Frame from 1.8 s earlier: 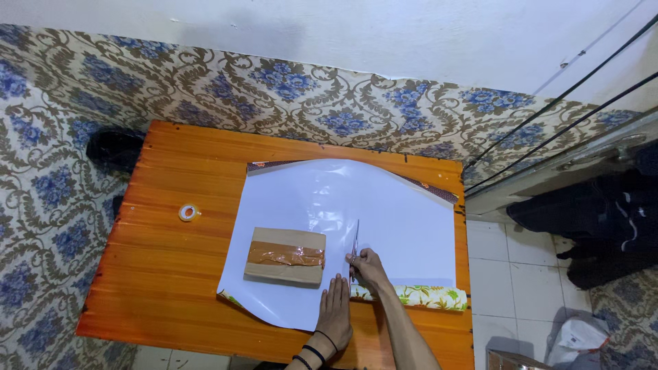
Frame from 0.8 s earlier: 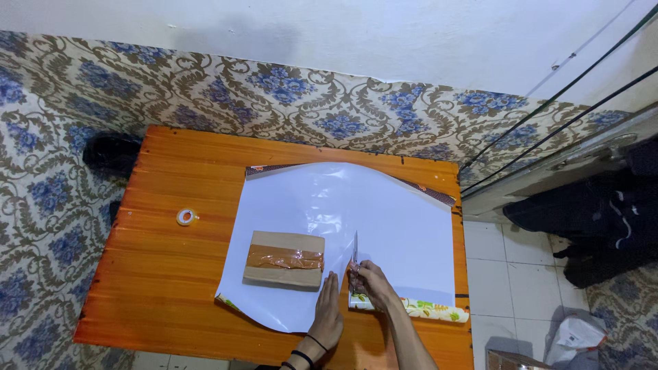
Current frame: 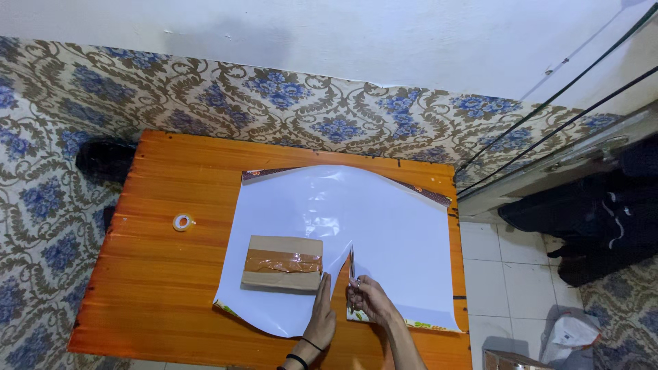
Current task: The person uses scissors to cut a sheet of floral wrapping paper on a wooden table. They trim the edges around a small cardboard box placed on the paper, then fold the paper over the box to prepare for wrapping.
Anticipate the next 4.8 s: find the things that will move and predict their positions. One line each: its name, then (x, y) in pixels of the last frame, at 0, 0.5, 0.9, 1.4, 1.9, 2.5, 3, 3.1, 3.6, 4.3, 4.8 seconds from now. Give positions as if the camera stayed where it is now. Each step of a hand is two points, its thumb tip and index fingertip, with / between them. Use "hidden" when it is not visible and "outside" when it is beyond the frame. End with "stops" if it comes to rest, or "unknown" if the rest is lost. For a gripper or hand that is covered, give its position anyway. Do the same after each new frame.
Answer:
metal scissors: (353, 279) (353, 259) (353, 254) (354, 257) (354, 253) (354, 251) (353, 245) (353, 245) (353, 245) (353, 245) (361, 257)
left hand: (328, 313)/(326, 277) (330, 314)/(328, 276) (331, 317)/(330, 277) (330, 315)/(329, 276) (330, 317)/(331, 277) (331, 318)/(331, 276) (333, 320)/(334, 278) (332, 320)/(334, 279) (332, 322)/(335, 278) (333, 321)/(335, 279) (343, 316)/(335, 278)
right hand: (351, 278)/(355, 284) (351, 259)/(354, 264) (352, 257)/(357, 260) (352, 256)/(358, 263) (352, 252)/(357, 258) (352, 251)/(356, 256) (352, 249)/(356, 252) (352, 251)/(356, 253) (349, 249)/(355, 251) (347, 250)/(355, 252) (358, 260)/(359, 263)

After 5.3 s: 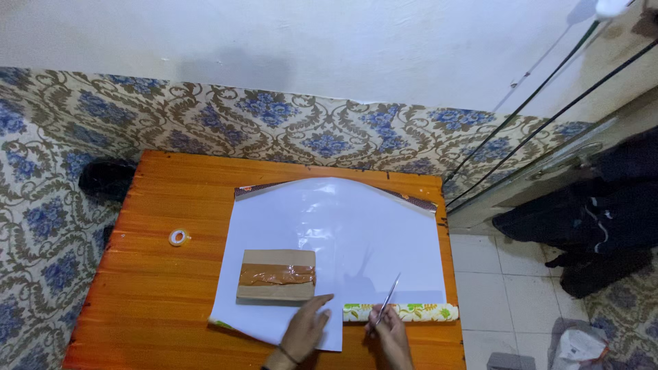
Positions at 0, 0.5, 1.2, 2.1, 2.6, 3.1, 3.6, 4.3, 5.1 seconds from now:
metal scissors: (386, 304) (348, 317) (325, 333) (354, 321) (377, 304) (381, 300) (370, 315) (377, 326) (380, 331)
floral wrapping paper sheet: (332, 256) (325, 253) (316, 253) (313, 245) (311, 249) (313, 259) (317, 263) (318, 270) (315, 268)
small taped cardboard box: (278, 275) (273, 273) (279, 277) (290, 287) (305, 295) (320, 304) (333, 298) (337, 309) (336, 314)
left hand: (328, 314)/(328, 296) (248, 254)/(256, 242) (254, 261)/(264, 232) (260, 278)/(257, 247) (275, 295)/(260, 267) (295, 315)/(269, 295) (315, 320)/(282, 308) (315, 329)/(289, 315) (259, 267)/(232, 237)
right hand: (370, 314)/(371, 310) (331, 331)/(337, 327) (302, 335)/(314, 341) (338, 321)/(349, 322) (360, 310)/(373, 309) (366, 309)/(381, 301) (355, 333)/(370, 320) (365, 344)/(384, 329) (364, 343)/(383, 340)

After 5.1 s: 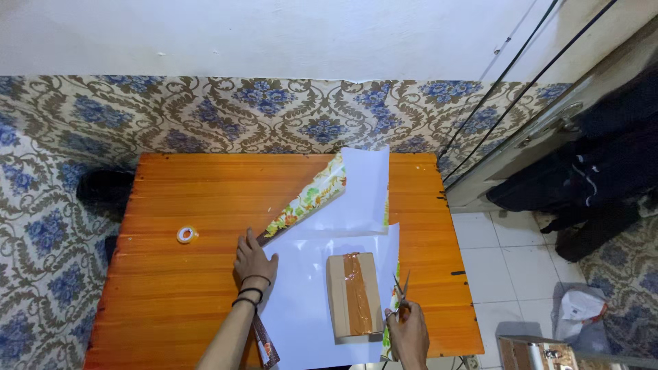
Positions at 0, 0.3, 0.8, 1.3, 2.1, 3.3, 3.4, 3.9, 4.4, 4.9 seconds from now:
metal scissors: (402, 299) (389, 301) (342, 308) (346, 310) (347, 316) (331, 323) (325, 328) (312, 360) outside (302, 352)
floral wrapping paper sheet: (330, 250) (326, 250) (327, 251) (330, 253) (325, 257) (323, 258) (323, 256) (314, 259) (314, 266) (313, 268)
left hand: (276, 254)/(247, 227) (271, 282)/(237, 255) (302, 325)/(304, 305) (301, 335)/(301, 304) (312, 343)/(305, 289) (285, 336)/(279, 314) (277, 340)/(272, 319) (260, 359)/(230, 328) (266, 358)/(228, 335) (263, 335)/(226, 319)
right hand: (388, 312)/(405, 307) (378, 317)/(393, 305) (347, 332)/(353, 309) (346, 333)/(355, 307) (340, 332)/(355, 312) (316, 341)/(328, 325) (312, 346)/(321, 333) outside outside (293, 362)/(295, 358)

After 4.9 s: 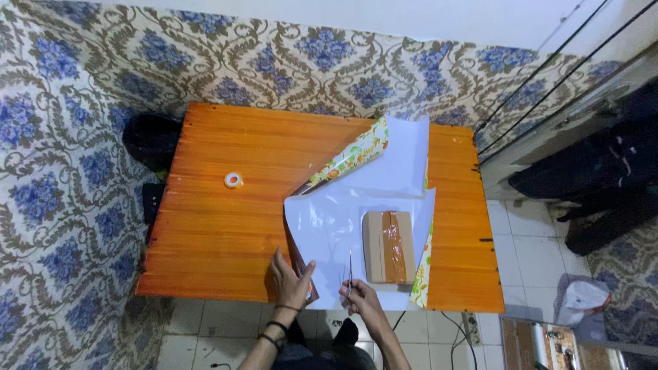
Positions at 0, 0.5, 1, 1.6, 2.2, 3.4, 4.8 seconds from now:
metal scissors: (351, 282) (338, 216) (339, 209) (340, 205) (338, 207) (353, 286) (345, 343)
floral wrapping paper sheet: (363, 210) (365, 203) (363, 195) (364, 196) (365, 193) (368, 201) (367, 203)
left hand: (314, 264)/(278, 248) (303, 222)/(292, 222) (331, 174)/(314, 148) (322, 165)/(318, 158) (321, 164)/(316, 157) (329, 308)/(299, 293) (334, 307)/(329, 305)
right hand: (342, 289)/(342, 287) (335, 217)/(332, 222) (339, 217)/(332, 215) (342, 211)/(331, 212) (338, 210)/(329, 213) (348, 295)/(343, 292) (343, 357)/(337, 352)

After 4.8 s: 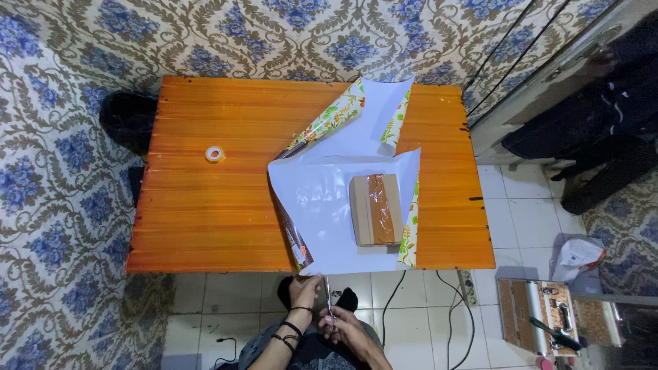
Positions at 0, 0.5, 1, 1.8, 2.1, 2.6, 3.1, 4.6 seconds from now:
metal scissors: (329, 305) (328, 304) (324, 303) (328, 291) stops
right hand: (326, 318)/(321, 315) (324, 315)/(319, 312) (320, 313)/(317, 309) (323, 304)/(320, 300) (321, 305)/(318, 300) stops

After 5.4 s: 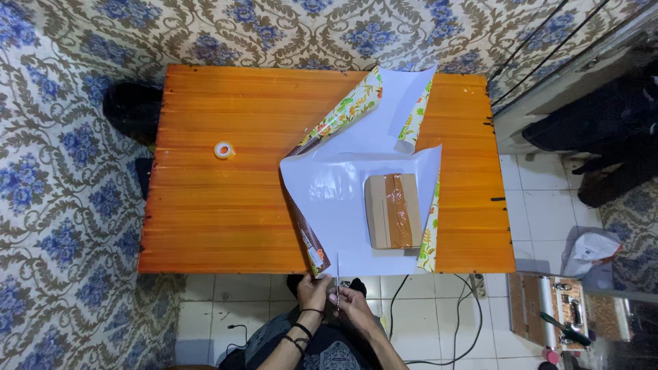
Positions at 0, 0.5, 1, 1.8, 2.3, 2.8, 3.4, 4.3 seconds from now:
metal scissors: (338, 284) (337, 280) (337, 281) (337, 278) (336, 277) (335, 276) (337, 271) (336, 267)
right hand: (331, 296)/(327, 295) (330, 294)/(327, 293) (330, 292)/(326, 292) (330, 289)/(328, 290) (329, 287)/(327, 288) (329, 286)/(327, 290) (332, 278)/(334, 285) (332, 272)/(328, 277)

